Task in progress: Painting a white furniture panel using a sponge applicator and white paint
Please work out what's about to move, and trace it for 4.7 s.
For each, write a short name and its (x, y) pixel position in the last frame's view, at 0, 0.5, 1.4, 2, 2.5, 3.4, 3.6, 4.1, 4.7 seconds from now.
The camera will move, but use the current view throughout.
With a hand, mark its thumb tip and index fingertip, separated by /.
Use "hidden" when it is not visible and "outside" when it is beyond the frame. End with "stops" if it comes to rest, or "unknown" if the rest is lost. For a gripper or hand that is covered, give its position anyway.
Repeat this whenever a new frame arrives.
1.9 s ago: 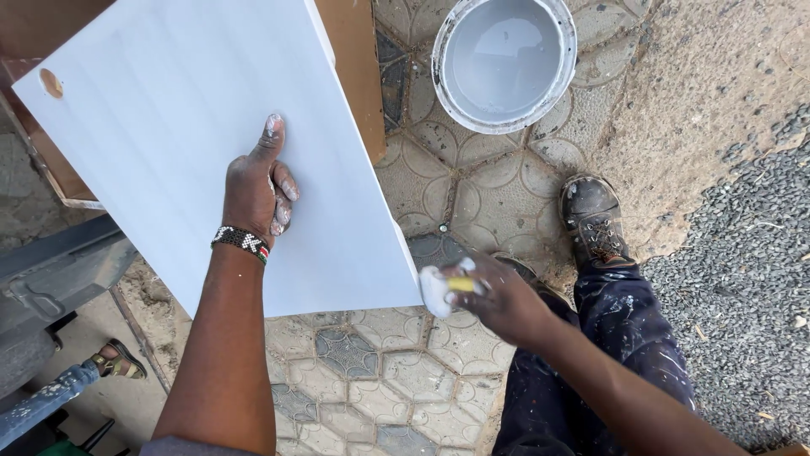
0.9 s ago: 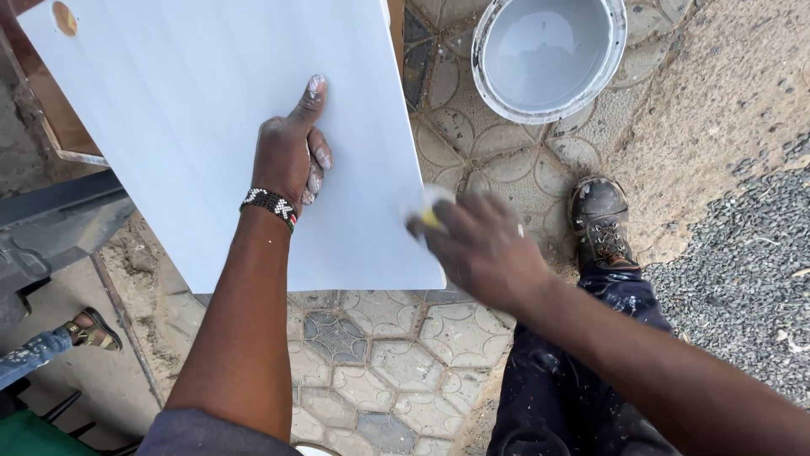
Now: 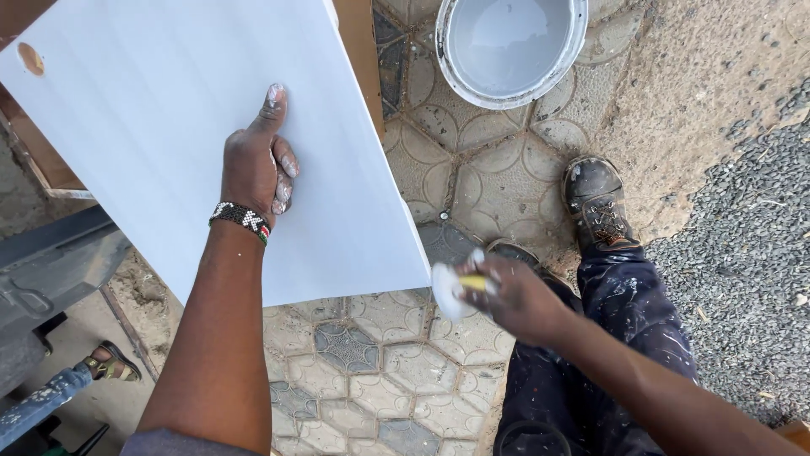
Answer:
yellow sponge applicator with white paint-soaked pad: (456, 288) (403, 146) (386, 43) (372, 48) (367, 85) outside outside (365, 77) (361, 29)
left hand: (276, 85)/(282, 158) (281, 96)/(285, 177) (292, 95)/(287, 179) (294, 99)/(284, 177) stops
right hand: (460, 291)/(463, 270) (416, 161)/(415, 129) (395, 50)/(397, 36) (378, 53)/(381, 40) (371, 110)/(382, 79) outside outside (363, 93)/(382, 72) (367, 21)/outside

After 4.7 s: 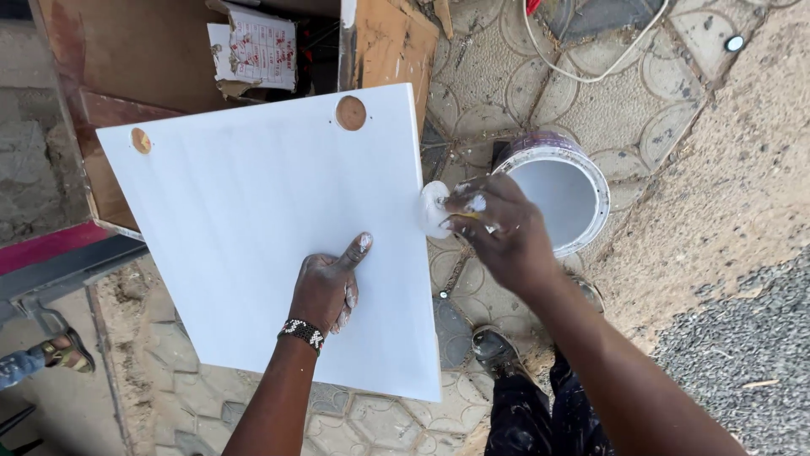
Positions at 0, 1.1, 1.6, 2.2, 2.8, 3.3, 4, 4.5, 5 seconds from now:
yellow sponge applicator with white paint-soaked pad: (443, 209) hidden (490, 356) (544, 181) (576, 199) (584, 213) (500, 235) (405, 228) (372, 84)
left hand: (367, 234)/(341, 294) (366, 231)/(353, 293) (359, 233)/(363, 285) (535, 337)/(545, 328) (545, 303)/(533, 282) (546, 287)/(529, 251) (453, 350)/(460, 323) (324, 249)/(300, 258) (314, 258)/(308, 263)

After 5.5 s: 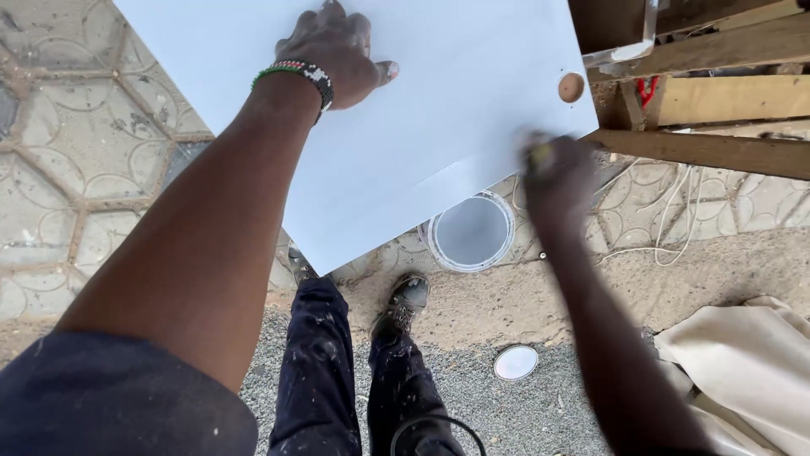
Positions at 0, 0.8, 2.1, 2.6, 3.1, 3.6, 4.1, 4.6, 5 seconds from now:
yellow sponge applicator with white paint-soaked pad: (537, 149) (632, 77) (446, 264) (465, 219) (466, 236) (467, 254) (498, 249) (409, 155) (396, 172)
left hand: (397, 67)/(361, 47) (394, 65)/(358, 46) (404, 111)/(372, 102) (417, 282)/(413, 264) (414, 278)/(418, 271) (422, 275)/(425, 275) (437, 283)/(436, 277) (363, 65)/(340, 70) (404, 35)/outside
right hand: (521, 147)/(531, 152) (596, 101)/(612, 98) (446, 262)/(449, 256) (459, 220)/(464, 219) (471, 220)/(474, 226) (470, 218)/(468, 231) (501, 223)/(480, 224) (420, 147)/(431, 145) (411, 180)/(417, 183)

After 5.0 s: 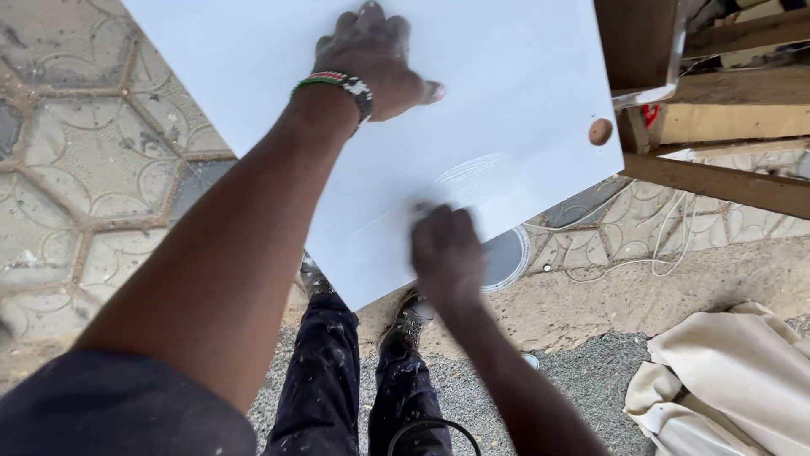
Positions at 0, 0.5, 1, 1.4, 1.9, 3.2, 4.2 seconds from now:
yellow sponge applicator with white paint-soaked pad: (424, 210) (298, 269) (397, 234) (645, 113) (585, 121) hidden (481, 247)
left hand: (444, 87)/(401, 43) (433, 93)/(396, 55) (434, 96)/(396, 64) (428, 100)/(390, 68) (429, 98)/(393, 71) (439, 76)/(394, 66) (457, 325)/(450, 327)
right hand: (439, 218)/(445, 221) (334, 287)/(319, 269) (415, 225)/(420, 229) (619, 122)/(626, 114) (570, 138)/(577, 132) unknown

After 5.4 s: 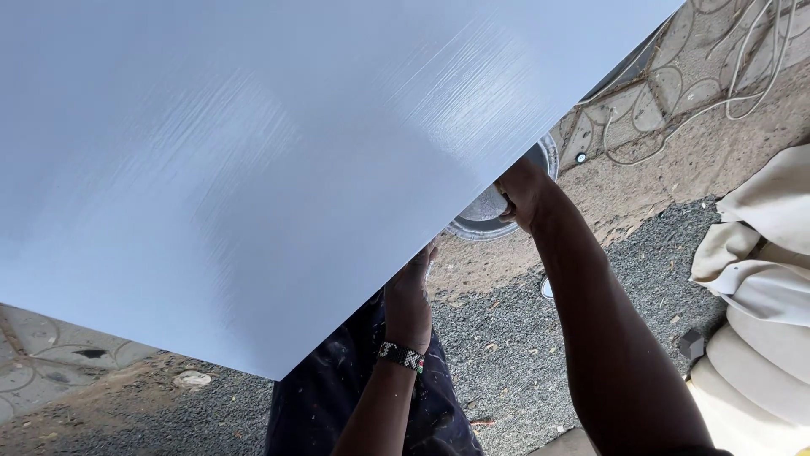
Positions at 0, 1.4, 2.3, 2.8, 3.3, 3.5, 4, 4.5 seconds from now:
yellow sponge applicator with white paint-soaked pad: (485, 204) (138, 213) outside outside (70, 207) outside (123, 21) (178, 179)
left hand: (420, 251)/(430, 232) outside outside outside outside outside outside unknown
right hand: (488, 149)/(475, 166) (194, 183)/(195, 167) outside outside (126, 244)/(101, 220) outside (177, 59)/(169, 30) outside

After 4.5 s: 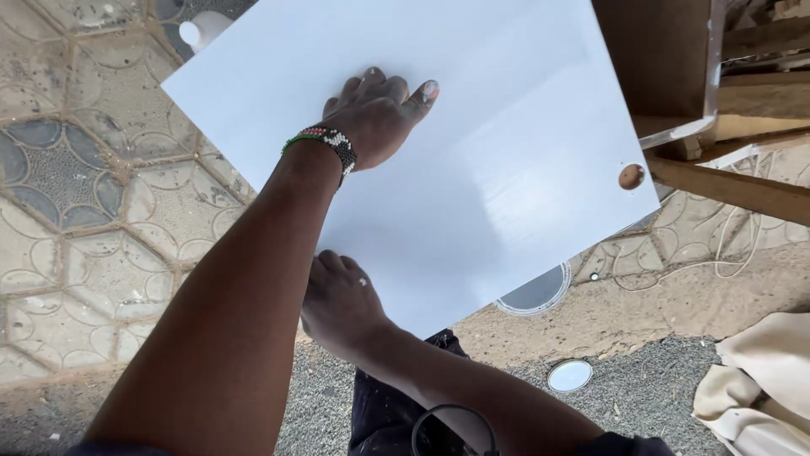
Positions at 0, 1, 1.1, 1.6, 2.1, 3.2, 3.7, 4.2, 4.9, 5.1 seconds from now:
yellow sponge applicator with white paint-soaked pad: (415, 246) (406, 351) (489, 341) hidden hidden (507, 282) (595, 311) (482, 140) (587, 64) (545, 87)
left hand: (431, 90)/(402, 97) (428, 86)/(399, 88) (441, 123)/(417, 127) (491, 338)/(486, 324) (482, 313)/(475, 286) (482, 304)/(482, 283) (514, 353)/(526, 347) (298, 188)/(310, 216) (374, 57)/(376, 53) (375, 70)/(374, 58)
right hand: (327, 283)/(321, 274) (412, 355)/(410, 333) (491, 333)/(486, 323) (515, 262)/(517, 269) (510, 255)/(513, 257) (521, 252)/(512, 273) (615, 297)/(586, 284) (476, 133)/(482, 124) (570, 64)/(574, 72) (526, 97)/(538, 89)

